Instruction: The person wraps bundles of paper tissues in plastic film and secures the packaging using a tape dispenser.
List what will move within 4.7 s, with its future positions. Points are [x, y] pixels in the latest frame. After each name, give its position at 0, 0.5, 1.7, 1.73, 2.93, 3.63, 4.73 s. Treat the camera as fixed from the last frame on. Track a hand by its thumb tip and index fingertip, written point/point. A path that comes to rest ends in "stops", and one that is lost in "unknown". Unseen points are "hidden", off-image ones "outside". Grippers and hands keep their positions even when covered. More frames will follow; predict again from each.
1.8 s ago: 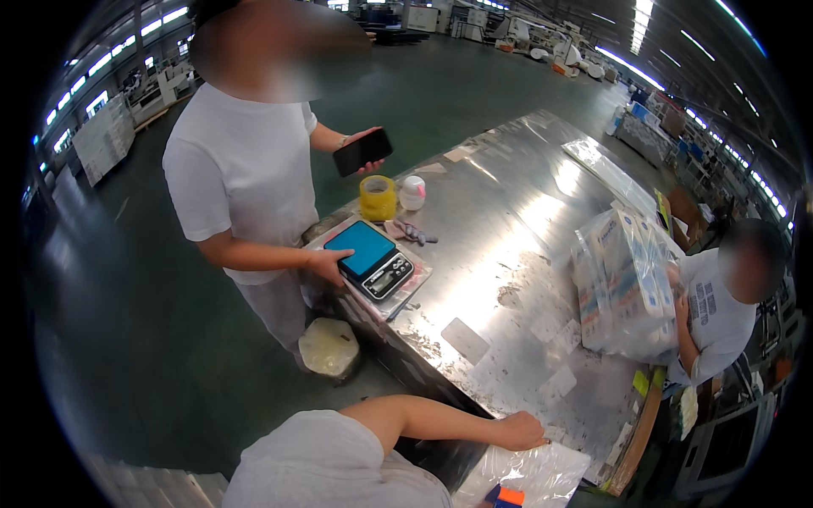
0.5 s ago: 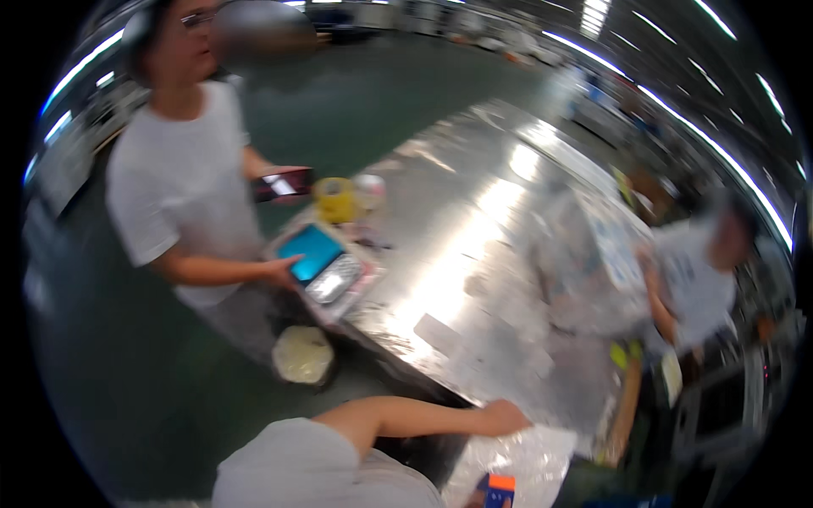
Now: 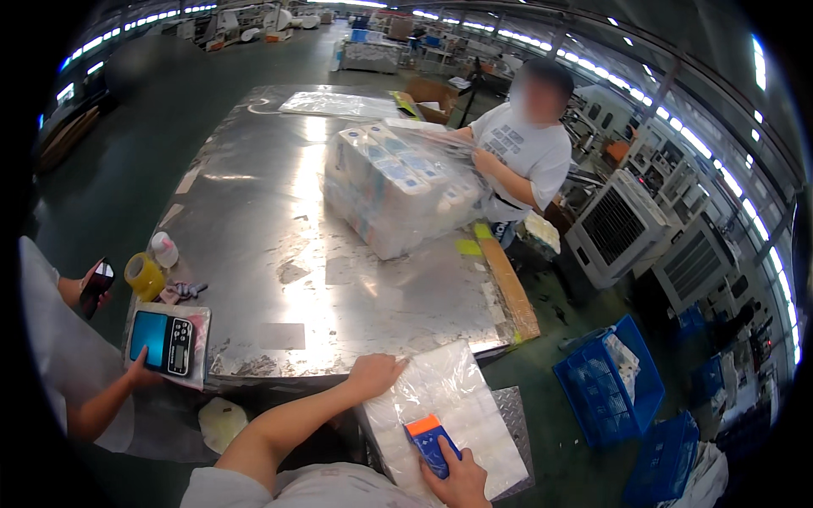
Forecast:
blue and orange tape dispenser: [432, 443] [432, 442] [435, 438] [433, 438] hidden [554, 469] [221, 277]
left hand: [405, 363]/[389, 371] [434, 369]/[416, 354] [437, 368]/[417, 354] [437, 368]/[417, 355] outside [479, 506]/[503, 495] [227, 301]/[216, 285]
right hand: [422, 468]/[441, 440] [421, 468]/[441, 440] [423, 465]/[442, 437] [422, 465]/[441, 437] outside [526, 506]/[555, 503] [489, 486]/[514, 485]

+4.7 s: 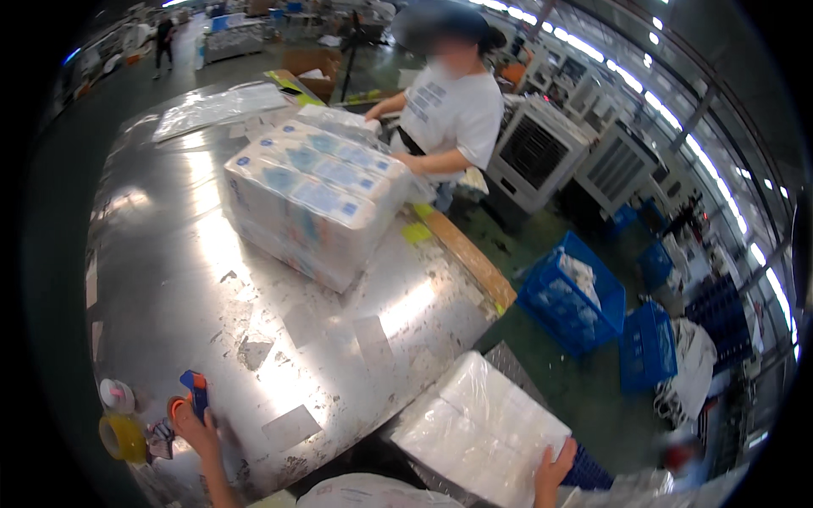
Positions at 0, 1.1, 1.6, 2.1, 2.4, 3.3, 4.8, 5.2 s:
plain white film-wrapped tissue bundle: [480, 432] [494, 461] [460, 460] [444, 462] [441, 463] [464, 460] [464, 462] [478, 473]
left hand: [211, 412]/[191, 401] [423, 433]/[438, 435] [380, 472]/[380, 472] [377, 465]/[374, 459] [382, 477]/[373, 471] [365, 480]/[374, 473] [348, 472]/[363, 468] [349, 475]/[366, 470]
right hand: [546, 453]/[564, 442] [552, 475]/[531, 472] [557, 403]/[543, 407] [561, 406]/[548, 412] [562, 415]/[543, 423] [558, 437]/[538, 443] unknown

